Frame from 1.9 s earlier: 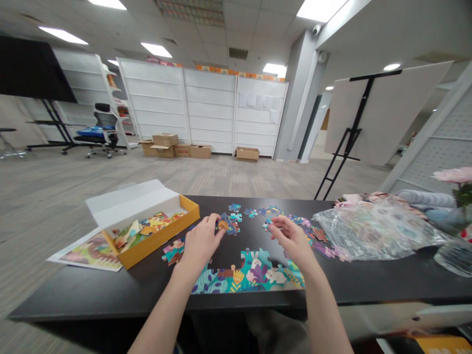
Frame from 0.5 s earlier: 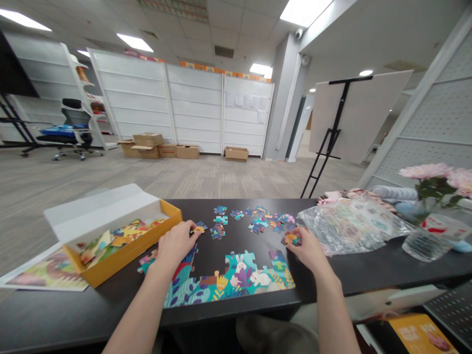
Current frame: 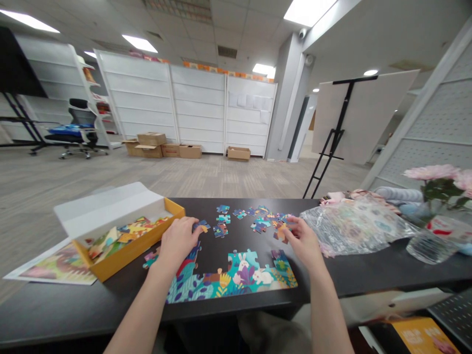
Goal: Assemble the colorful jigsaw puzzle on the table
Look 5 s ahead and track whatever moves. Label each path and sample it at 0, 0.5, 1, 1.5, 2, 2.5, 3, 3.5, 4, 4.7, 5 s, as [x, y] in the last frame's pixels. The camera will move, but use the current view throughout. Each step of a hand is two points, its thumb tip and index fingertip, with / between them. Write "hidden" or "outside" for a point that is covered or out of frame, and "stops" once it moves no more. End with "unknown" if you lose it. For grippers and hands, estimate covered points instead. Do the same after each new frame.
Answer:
orange and brown puzzle piece: [282, 232] [249, 242] [242, 235] [241, 232] [240, 234] [240, 235] [239, 237] [233, 240] [189, 237] [128, 275] [122, 291]
left hand: [199, 226]/[198, 224] [246, 256]/[246, 234] [241, 247]/[239, 230] [236, 246]/[237, 225] [236, 246]/[238, 229] [236, 248]/[237, 231] [235, 248]/[236, 232] [233, 251]/[237, 235] [194, 246]/[195, 234] [139, 280]/[148, 262] [124, 299]/[139, 276]
right hand: [283, 228]/[285, 223] [253, 232]/[254, 232] [249, 244]/[250, 225] [249, 245]/[250, 227] [248, 247]/[249, 229] [248, 248]/[248, 230] [248, 248]/[247, 231] [242, 250]/[241, 233] [248, 240]/[248, 230] [254, 239]/[253, 231] [252, 240]/[252, 233]

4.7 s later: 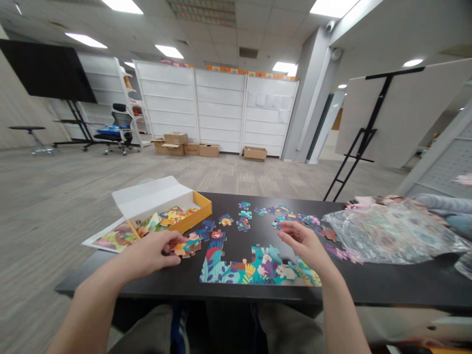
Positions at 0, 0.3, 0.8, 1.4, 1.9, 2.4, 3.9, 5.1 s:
orange and brown puzzle piece: [179, 249] [175, 260] [173, 264] stops
teal and pink puzzle piece: [192, 240] [192, 240] [192, 240] [191, 236] [202, 226] [227, 224] [270, 234] [334, 253]
left hand: [178, 257]/[183, 245] [167, 272]/[176, 255] [182, 253]/[182, 244] [189, 243]/[189, 234] [199, 236]/[201, 219] [225, 234]/[230, 217] [265, 245]/[273, 233] [274, 266]/[275, 248]
right hand: [279, 234]/[277, 228] [278, 235]/[276, 228] [278, 236]/[276, 230] [280, 236]/[278, 231] [279, 236]/[277, 232] [272, 237]/[270, 232] [273, 234]/[276, 238] [333, 245]/[331, 245]

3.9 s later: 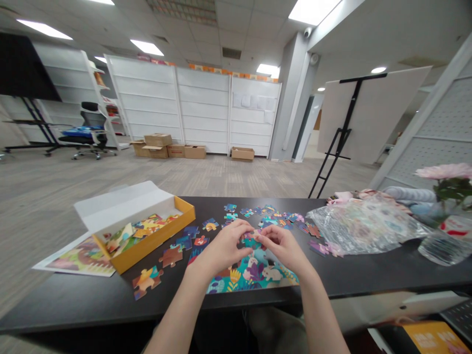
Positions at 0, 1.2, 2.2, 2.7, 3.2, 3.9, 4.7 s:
teal and pink puzzle piece: [251, 238] [315, 250] [335, 275] stops
dark purple puzzle piece: [320, 248] hidden [322, 247] [310, 243] [264, 242] [261, 233] [266, 237]
left hand: [249, 249]/[257, 235] [259, 269]/[260, 250] [262, 275]/[261, 252] [260, 266]/[259, 250] [259, 252]/[262, 230] [254, 242]/[259, 230] [260, 248]/[265, 229]
right hand: [257, 236]/[261, 240] [316, 241]/[314, 242] [316, 249]/[317, 243] [307, 239]/[313, 243] [268, 238]/[264, 235] [268, 233]/[269, 228] [273, 231]/[271, 232]

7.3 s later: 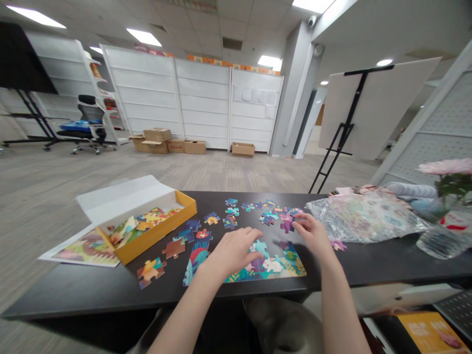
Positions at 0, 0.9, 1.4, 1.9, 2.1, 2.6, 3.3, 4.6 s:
teal and pink puzzle piece: [337, 267] [337, 267] [337, 267] [337, 267] [337, 267] [337, 267] [337, 267] [323, 254]
dark purple puzzle piece: [288, 222] [283, 236] [284, 237] [283, 238] stops
left hand: [262, 256]/[262, 239] [266, 283]/[262, 252] stops
right hand: [290, 223]/[293, 219] [287, 237]/[285, 228] [284, 237]/[284, 238] [284, 239]/[285, 239] [285, 239]/[286, 240] [285, 240]/[285, 240] [285, 240]/[286, 240] [321, 260]/[320, 250]

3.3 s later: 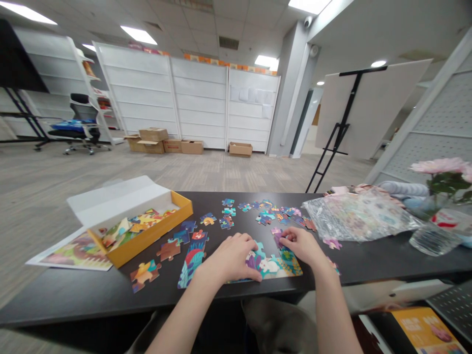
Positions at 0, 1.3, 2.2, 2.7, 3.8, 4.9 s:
teal and pink puzzle piece: [335, 267] [319, 254] [281, 232] [262, 235] [271, 234] [266, 234]
left hand: [261, 283]/[258, 253] [262, 282]/[258, 253] [260, 271]/[256, 249] [257, 245]/[260, 229] [265, 242]/[265, 237] [264, 240]/[263, 236]
right hand: [282, 239]/[283, 240] [317, 260]/[317, 250] [285, 229]/[286, 226] [271, 229]/[267, 226] [280, 238]/[277, 233] [322, 241]/[321, 243]

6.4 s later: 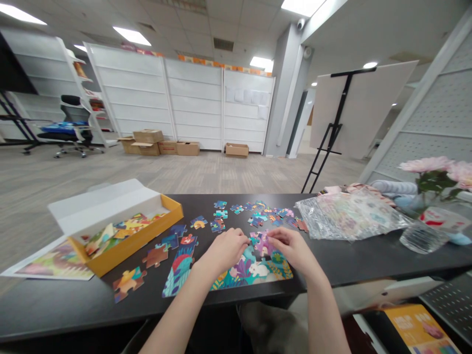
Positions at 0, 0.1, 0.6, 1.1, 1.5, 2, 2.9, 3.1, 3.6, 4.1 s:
pink and lilac puzzle piece: [265, 245] [264, 245] [265, 247] [272, 224] [249, 217] [235, 213] [226, 216] [227, 217] [231, 219] [253, 221]
blue multicolored puzzle piece: [257, 220] [257, 220] [257, 220] [257, 220] hidden hidden [259, 216] [262, 215] [267, 215] hidden
left hand: [246, 245]/[250, 246] [247, 245]/[250, 246] [245, 245]/[251, 245] [245, 244]/[247, 244] [240, 235]/[242, 237] [234, 221]/[233, 213] [226, 223]/[227, 211] [225, 225]/[228, 211] [225, 228]/[231, 213] [238, 236]/[244, 223]
right hand: [269, 238]/[268, 238] [268, 240]/[266, 241] [270, 239]/[266, 238] [275, 219]/[275, 218] [248, 212]/[250, 210] [245, 209]/[244, 210] [254, 220]/[251, 220] [259, 220]/[256, 220] [261, 218]/[259, 219] [252, 219]/[255, 217]

